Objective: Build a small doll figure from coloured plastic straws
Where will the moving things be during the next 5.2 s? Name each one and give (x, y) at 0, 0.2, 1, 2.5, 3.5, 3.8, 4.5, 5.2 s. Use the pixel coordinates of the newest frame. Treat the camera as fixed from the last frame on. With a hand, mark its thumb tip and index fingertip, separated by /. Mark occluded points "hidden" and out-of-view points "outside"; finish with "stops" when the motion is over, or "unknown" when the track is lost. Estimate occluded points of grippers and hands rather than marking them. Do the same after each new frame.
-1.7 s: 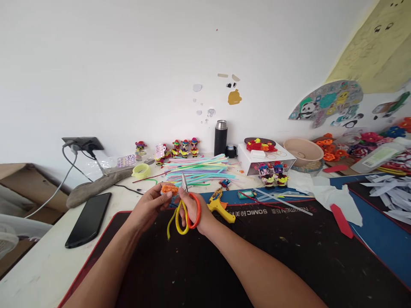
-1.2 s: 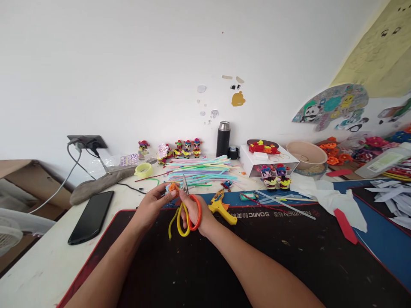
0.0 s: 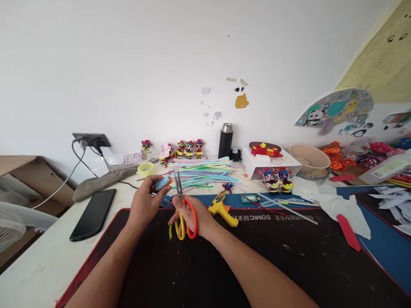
right hand: (174, 196)/(172, 207) (171, 199)/(171, 211) (165, 205)/(171, 215) (172, 205)/(177, 218) (161, 210)/(168, 213) (162, 209)/(168, 214) (169, 201)/(173, 217) (167, 205)/(171, 220)

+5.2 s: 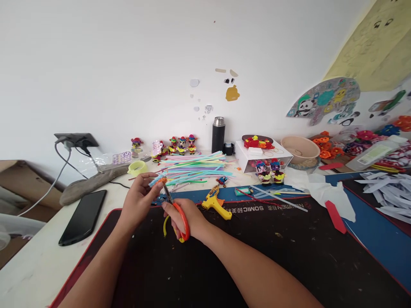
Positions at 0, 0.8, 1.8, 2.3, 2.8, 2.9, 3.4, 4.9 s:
small blue and orange doll piece: (159, 181) (153, 182) (155, 184) (154, 182) (149, 177) (150, 178) (153, 181) (155, 184)
left hand: (163, 182)/(157, 177) (151, 175)/(151, 181) (152, 178)/(152, 183) (151, 174)/(151, 180) (156, 181)/(147, 176) (158, 181)/(146, 177) (159, 183)/(150, 180) (154, 187)/(156, 183)
right hand: (159, 203)/(165, 217) (158, 203)/(159, 212) (154, 207)/(166, 219) (154, 207)/(167, 218) (159, 201)/(163, 211) (158, 202)/(162, 210) (157, 204)/(160, 209) (158, 203)/(167, 216)

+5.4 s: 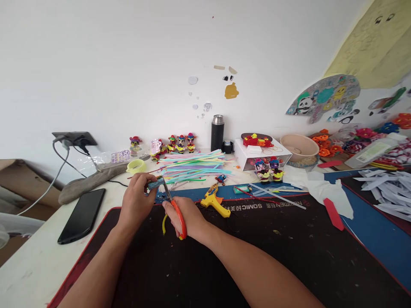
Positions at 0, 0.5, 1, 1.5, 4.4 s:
scissors with red and yellow handles: (173, 205) (172, 206) (171, 206) (170, 206) (168, 187)
right hand: (160, 202)/(169, 215) (159, 205)/(167, 216) (154, 204)/(162, 215) (152, 205)/(159, 214) (159, 199)/(167, 209)

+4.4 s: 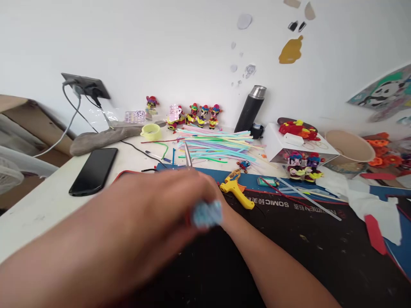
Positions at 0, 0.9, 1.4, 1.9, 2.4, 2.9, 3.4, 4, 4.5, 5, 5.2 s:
scissors with red and yellow handles: (189, 163) (173, 200) (173, 204) stops
small blue and orange doll piece: hidden (153, 131) (180, 153) (193, 169) (187, 157) (192, 163) stops
right hand: (179, 175)/(184, 186) (173, 194)/(175, 186) (189, 167)/(188, 169) (197, 160)/(195, 164) (201, 155)/(197, 163) (199, 157)/(196, 167) (199, 158)/(195, 167) (201, 157)/(199, 169) (197, 160)/(195, 168) (195, 161)/(194, 168) (194, 161)/(192, 165)

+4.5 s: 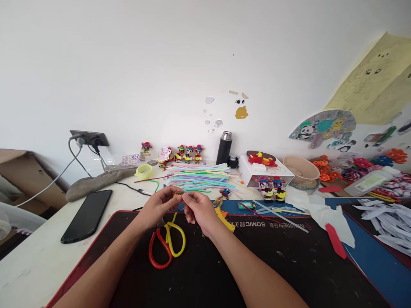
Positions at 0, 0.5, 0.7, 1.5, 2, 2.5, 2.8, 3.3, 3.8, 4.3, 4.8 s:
small blue and orange doll piece: (180, 195) (180, 197) (179, 196) (174, 195) (176, 192) (168, 187) (161, 185) (159, 190) (160, 192) (165, 191) (167, 193)
left hand: (184, 195)/(185, 195) (184, 197)/(183, 197) (182, 193)/(181, 193) (182, 196)/(178, 197) (181, 196)/(182, 191) (176, 189)/(176, 187) (171, 187)/(168, 184) (176, 189)/(162, 198) (174, 186)/(163, 201) (178, 189)/(173, 194) (181, 192)/(173, 197)
right hand: (183, 192)/(183, 199) (181, 193)/(182, 199) (181, 193)/(180, 197) (177, 196)/(177, 201) (179, 194)/(176, 204) (176, 196)/(174, 210) (171, 202)/(171, 213) (169, 210)/(167, 216) (167, 214)/(166, 219) (166, 215)/(166, 219) (165, 219)/(165, 221)

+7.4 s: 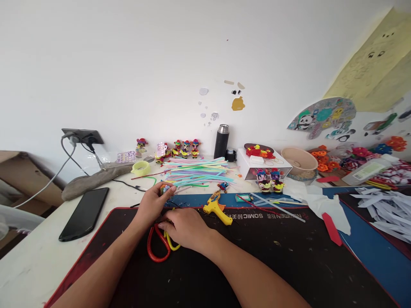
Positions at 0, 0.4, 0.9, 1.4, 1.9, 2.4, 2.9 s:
small blue and orange doll piece: (166, 188) (164, 191) (150, 190) (161, 193) (167, 200) stops
bunch of pastel plastic straws: (195, 165) (195, 165) (195, 165) (195, 165) (186, 165) (188, 157) (189, 161)
left hand: (176, 186)/(173, 188) (176, 187)/(170, 192) (164, 180)/(158, 195) (172, 186)/(169, 193) (179, 193)/(175, 201) stops
right hand: (157, 226)/(164, 225) (158, 225)/(164, 225) (166, 205)/(163, 208) (192, 167)/(196, 163) (195, 174)/(197, 168) (199, 161)/(202, 162) (199, 160)/(200, 162)

